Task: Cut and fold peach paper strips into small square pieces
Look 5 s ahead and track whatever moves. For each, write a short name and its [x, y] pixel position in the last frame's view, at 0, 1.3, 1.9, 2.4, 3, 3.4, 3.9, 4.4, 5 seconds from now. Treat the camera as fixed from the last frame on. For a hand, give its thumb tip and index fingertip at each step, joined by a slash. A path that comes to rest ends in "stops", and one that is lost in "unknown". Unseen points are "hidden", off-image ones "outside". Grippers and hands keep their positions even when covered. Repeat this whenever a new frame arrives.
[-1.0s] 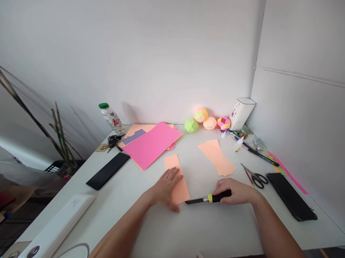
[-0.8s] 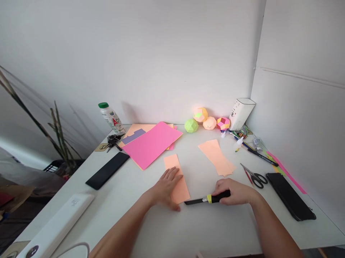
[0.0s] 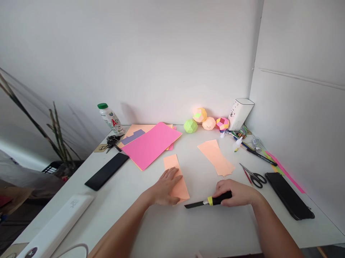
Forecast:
black and yellow utility knife: [210, 201] [209, 215] [207, 218] [203, 217] [203, 210] [199, 196] [195, 185] [193, 180] [192, 178]
left hand: [178, 202]/[182, 177] [184, 201]/[184, 180] [183, 184]/[183, 178] [186, 183]/[182, 169] [186, 183]/[183, 169] [187, 184]/[183, 169] [181, 174]/[180, 170] [183, 175]/[179, 160] [183, 175]/[179, 160]
right hand: [224, 205]/[211, 199] [222, 226]/[209, 214] [220, 233]/[207, 218] [214, 232]/[204, 218] [213, 222]/[202, 210] [207, 205]/[200, 198] [203, 193]/[198, 190] [201, 187]/[196, 185] [200, 186]/[194, 182]

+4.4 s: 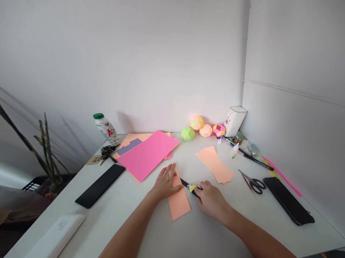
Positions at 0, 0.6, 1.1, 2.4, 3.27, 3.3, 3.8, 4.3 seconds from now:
black and yellow utility knife: [193, 189] [192, 188] [186, 178] [185, 176] [184, 177] [184, 177] [211, 163] [235, 169]
left hand: [182, 184]/[177, 169] [182, 184]/[177, 168] [181, 184]/[178, 166] [181, 184]/[178, 167] [180, 184]/[178, 168] [180, 184]/[178, 168] [169, 171]/[169, 166] [174, 176]/[169, 173]
right hand: [201, 196]/[196, 194] [200, 195]/[194, 191] [191, 184]/[188, 182] [187, 182]/[186, 180] [188, 186]/[186, 182] [189, 185]/[186, 182] [214, 171]/[211, 164] [216, 174]/[212, 169]

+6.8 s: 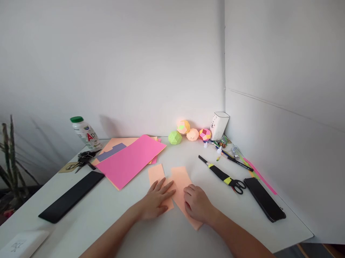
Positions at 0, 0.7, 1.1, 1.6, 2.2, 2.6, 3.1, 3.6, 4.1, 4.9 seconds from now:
stack of peach paper strips: [186, 196] [186, 198] [189, 212] [189, 215] [187, 218] [188, 222] [188, 222] [192, 227] [191, 229] [190, 229]
left hand: [166, 203]/[176, 189] [179, 212]/[180, 192] [179, 214]/[181, 201] [176, 211]/[182, 192] [176, 213]/[184, 192] [180, 223]/[187, 198] [183, 234]/[187, 198] [187, 240]/[187, 202] [187, 241]/[184, 199] [187, 235]/[185, 200]
right hand: [189, 200]/[186, 204] [191, 214]/[193, 214] [190, 196]/[185, 192] [183, 216]/[180, 194] [184, 219]/[180, 196] [188, 206]/[184, 191] [186, 204]/[185, 185] [186, 202]/[184, 189] [187, 202]/[185, 190] [192, 212]/[189, 198]

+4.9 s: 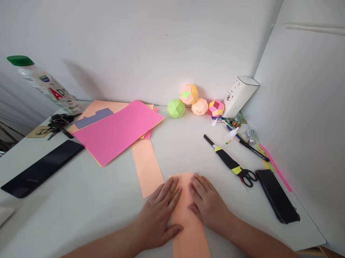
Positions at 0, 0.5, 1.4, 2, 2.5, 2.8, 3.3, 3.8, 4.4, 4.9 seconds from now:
right hand: [190, 201]/[188, 185] [189, 204]/[185, 187] [191, 205]/[185, 187] [191, 207]/[185, 188] [192, 211]/[188, 182] [192, 213]/[188, 183] unknown

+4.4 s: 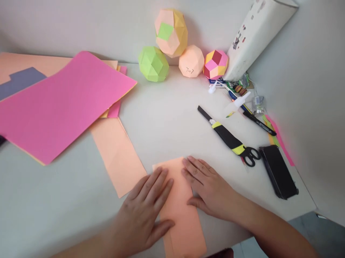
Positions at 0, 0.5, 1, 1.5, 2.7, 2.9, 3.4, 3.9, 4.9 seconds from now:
thin red pen refill: [243, 160] [243, 160] [243, 160] [243, 160] [243, 160] [243, 160] hidden hidden [276, 201]
left hand: [174, 219]/[175, 182] [172, 218]/[176, 183] [172, 219]/[175, 183] [173, 220]/[174, 183] [175, 218]/[176, 180] [175, 218]/[176, 181] [176, 209]/[177, 182] [178, 204]/[178, 184] [179, 210]/[176, 189]

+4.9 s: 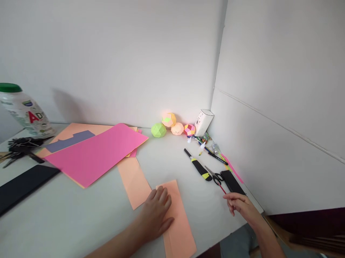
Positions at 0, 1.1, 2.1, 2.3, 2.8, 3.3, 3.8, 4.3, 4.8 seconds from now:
stack of peach paper strips: [176, 219] [173, 220] [174, 210] [172, 205] [171, 201] stops
thin red pen refill: [225, 193] [183, 195] [174, 165] [164, 171] [171, 175] [174, 180] stops
left hand: [173, 216]/[169, 203] [168, 217]/[167, 200] [174, 216]/[169, 198] [174, 215]/[169, 196] [174, 215]/[169, 194] stops
right hand: [232, 199]/[222, 199] [187, 237]/[178, 199] [176, 161]/[166, 163] [169, 160]/[165, 171] [159, 173]/[162, 179] [160, 181]/[166, 182] stops

